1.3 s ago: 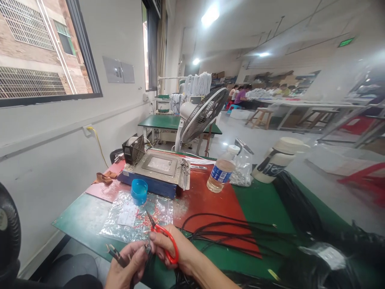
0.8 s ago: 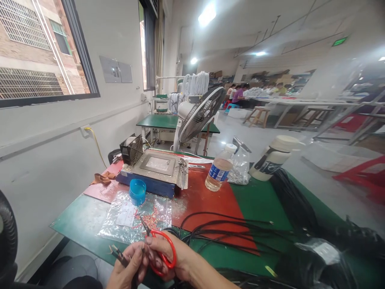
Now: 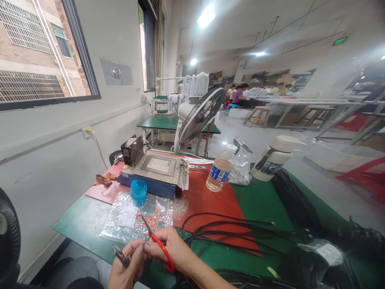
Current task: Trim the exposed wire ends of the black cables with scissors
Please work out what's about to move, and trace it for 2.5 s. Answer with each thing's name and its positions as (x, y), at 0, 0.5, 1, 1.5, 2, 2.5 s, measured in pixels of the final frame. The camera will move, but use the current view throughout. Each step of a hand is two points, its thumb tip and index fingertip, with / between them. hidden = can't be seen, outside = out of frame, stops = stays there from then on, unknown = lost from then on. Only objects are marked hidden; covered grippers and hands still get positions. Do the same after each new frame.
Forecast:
red-handled scissors: (156, 242) (158, 236) (158, 238) (158, 238) (157, 238) (160, 233)
left hand: (144, 243)/(148, 248) (145, 246)/(148, 255) (146, 251)/(149, 262) (146, 251)/(149, 260) (146, 251)/(149, 256) (143, 248)/(145, 245)
right hand: (144, 252)/(151, 257) (147, 239)/(152, 254) (148, 244)/(156, 259) (148, 242)/(155, 258) (149, 240)/(151, 259) (151, 234)/(154, 247)

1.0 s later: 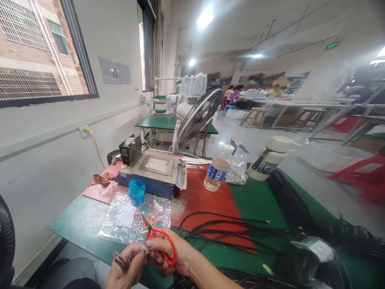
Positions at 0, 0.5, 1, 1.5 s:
left hand: (143, 250)/(147, 261) (144, 250)/(147, 259) (144, 250)/(147, 256) (141, 247)/(142, 245)
right hand: (145, 243)/(154, 258) (146, 242)/(153, 257) (147, 240)/(149, 258) (149, 233)/(152, 246)

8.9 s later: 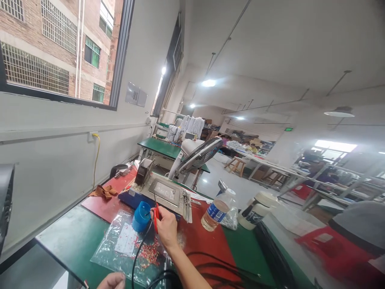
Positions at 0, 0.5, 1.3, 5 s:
red-handled scissors: (156, 215) (156, 263) (161, 277) outside
bunch of black cables: (137, 255) (107, 283) outside outside
right hand: (153, 209)/(152, 215) (155, 264)/(148, 254) (150, 285)/(148, 285) outside

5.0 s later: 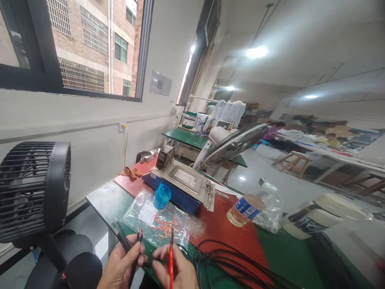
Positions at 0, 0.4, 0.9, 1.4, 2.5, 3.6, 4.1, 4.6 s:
red-handled scissors: (171, 259) (169, 238) (181, 230) (167, 248) (180, 232) (175, 237) stops
bunch of black cables: (128, 247) (133, 253) (139, 243) (135, 234) (142, 243) (148, 244) stops
left hand: (142, 241)/(145, 240) (154, 250)/(154, 258) (158, 236)/(156, 248) (155, 225)/(154, 229) (163, 238)/(161, 237) (166, 239)/(166, 251) (168, 244)/(169, 252) (164, 241)/(165, 254)
right hand: (152, 261)/(157, 259) (155, 250)/(154, 245) (169, 232)/(170, 236) (162, 256)/(174, 256) (175, 227)/(170, 247) (169, 233)/(167, 254) stops

